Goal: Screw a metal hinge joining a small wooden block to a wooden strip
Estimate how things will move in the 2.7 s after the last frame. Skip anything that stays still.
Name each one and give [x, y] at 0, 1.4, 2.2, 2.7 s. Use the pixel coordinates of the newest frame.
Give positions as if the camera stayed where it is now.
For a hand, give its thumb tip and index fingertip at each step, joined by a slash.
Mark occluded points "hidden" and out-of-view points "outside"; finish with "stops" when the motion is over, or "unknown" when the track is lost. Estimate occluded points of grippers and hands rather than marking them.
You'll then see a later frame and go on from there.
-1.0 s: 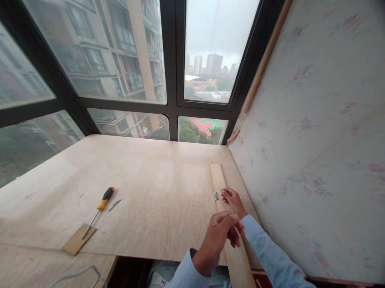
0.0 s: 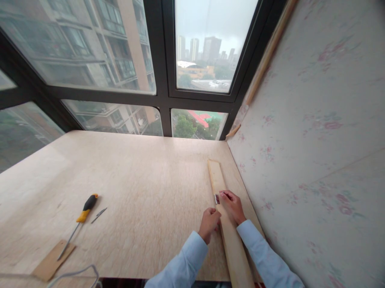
left hand: [220, 214]/[220, 213] [215, 199]/[217, 206] stops

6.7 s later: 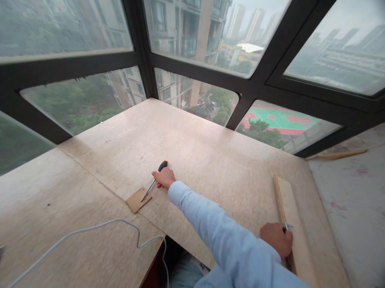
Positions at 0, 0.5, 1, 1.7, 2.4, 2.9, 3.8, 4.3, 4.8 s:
yellow and black screwdriver: [158, 174] [163, 173] [268, 187] [366, 246] [379, 248] [366, 241] [363, 239] [354, 237] [346, 235]
right hand: [153, 174]/[156, 179] [162, 172]/[162, 177] [266, 184]/[256, 181] [360, 246]/[349, 230] [376, 250]/[370, 236] [360, 241]/[358, 230] [355, 239]/[354, 228] [347, 238]/[344, 227] [339, 237]/[336, 225]

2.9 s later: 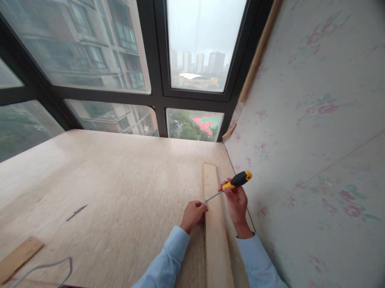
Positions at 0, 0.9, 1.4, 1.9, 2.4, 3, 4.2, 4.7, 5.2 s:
yellow and black screwdriver: [230, 186] [231, 185] [226, 187] [223, 188] [223, 188] [221, 188] stops
right hand: [227, 187]/[228, 180] [228, 187]/[229, 180] [223, 190]/[224, 182] [220, 191]/[221, 183] [220, 191]/[221, 183] [222, 191]/[219, 178] [222, 194]/[217, 184] [218, 195]/[216, 188] [217, 194]/[219, 187]

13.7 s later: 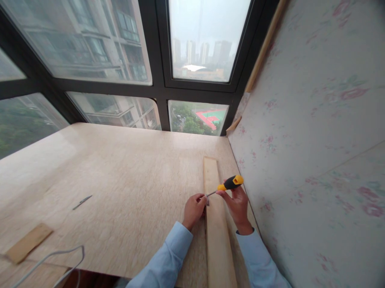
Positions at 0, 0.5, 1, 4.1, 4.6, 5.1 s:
yellow and black screwdriver: [224, 186] [224, 186] [230, 185] [229, 200] stops
small metal screw: hidden hidden hidden [108, 199] [178, 186] [210, 201]
right hand: [218, 191]/[224, 184] [219, 190]/[221, 181] [225, 183]/[228, 185] [113, 202]/[113, 202] [178, 189]/[178, 190] [212, 199]/[211, 201]

